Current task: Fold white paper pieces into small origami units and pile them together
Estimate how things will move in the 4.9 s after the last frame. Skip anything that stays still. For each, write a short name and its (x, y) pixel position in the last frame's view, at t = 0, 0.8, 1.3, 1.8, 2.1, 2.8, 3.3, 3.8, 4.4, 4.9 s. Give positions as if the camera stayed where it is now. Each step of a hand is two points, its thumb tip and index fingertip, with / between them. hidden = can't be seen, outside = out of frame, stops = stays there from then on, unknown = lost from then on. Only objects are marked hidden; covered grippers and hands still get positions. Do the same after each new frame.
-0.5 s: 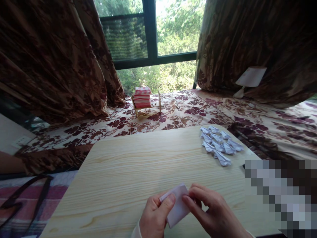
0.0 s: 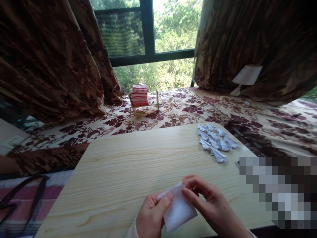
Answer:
folded white paper sheet: (178, 208) (180, 210) (173, 195) (176, 184) (177, 184) (180, 186) (179, 184) (177, 184) (176, 184) (176, 191)
left hand: (173, 194)/(181, 207) (178, 196)/(186, 204) (164, 182)/(166, 190) (181, 213)/(182, 193) (178, 211)/(183, 200) (174, 197)/(178, 185) (172, 192)/(178, 186) (172, 196)/(178, 189) (174, 210)/(179, 199) (172, 217)/(179, 206)
right hand: (183, 190)/(186, 197) (183, 189)/(180, 184) (177, 181)/(178, 189) (179, 174)/(178, 179) (180, 173)/(179, 179) (190, 182)/(181, 181) (200, 201)/(191, 191) (188, 204)/(176, 192) (196, 205)/(185, 195) (193, 212)/(184, 203)

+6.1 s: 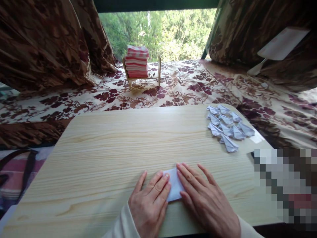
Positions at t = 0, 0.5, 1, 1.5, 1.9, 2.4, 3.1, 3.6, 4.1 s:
folded white paper sheet: (174, 184) (176, 192) (168, 191) (170, 204) (169, 202) (175, 202) (176, 203) (178, 204) (172, 195)
left hand: (163, 198)/(174, 186) (162, 198)/(172, 189) (166, 190)/(168, 195) (166, 195)/(172, 198) (165, 197)/(170, 200) (166, 203)/(176, 207) (165, 214)/(179, 209) (174, 208)/(180, 205) (171, 196)/(173, 194)
right hand: (184, 188)/(175, 173) (184, 179)/(185, 182) (175, 191)/(174, 188) (180, 197)/(165, 198) (183, 197)/(167, 207) (184, 199)/(175, 208) (184, 200)/(175, 208) (187, 199)/(176, 208) (189, 183)/(176, 176)

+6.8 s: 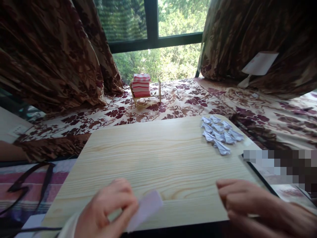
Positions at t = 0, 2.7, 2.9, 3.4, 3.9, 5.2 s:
folded white paper sheet: (145, 210) (172, 205) (174, 205) (175, 203) (175, 197) (177, 204)
right hand: (230, 208)/(241, 223) (184, 205)/(175, 199) (184, 208)/(174, 201) (185, 207)/(178, 208) (186, 201)/(178, 204) (180, 198)/(173, 187)

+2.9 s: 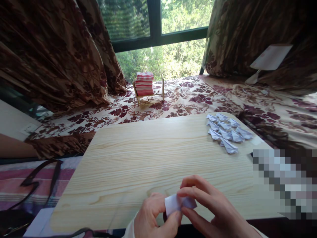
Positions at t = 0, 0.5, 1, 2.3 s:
folded white paper sheet: (178, 203) (179, 201) (179, 195) (182, 202)
left hand: (176, 212)/(182, 224) (179, 214)/(182, 202) (178, 197)/(183, 203) (175, 205)/(177, 220)
right hand: (188, 207)/(179, 199) (190, 206)/(183, 207) (190, 200)/(183, 202) (184, 196)/(177, 184)

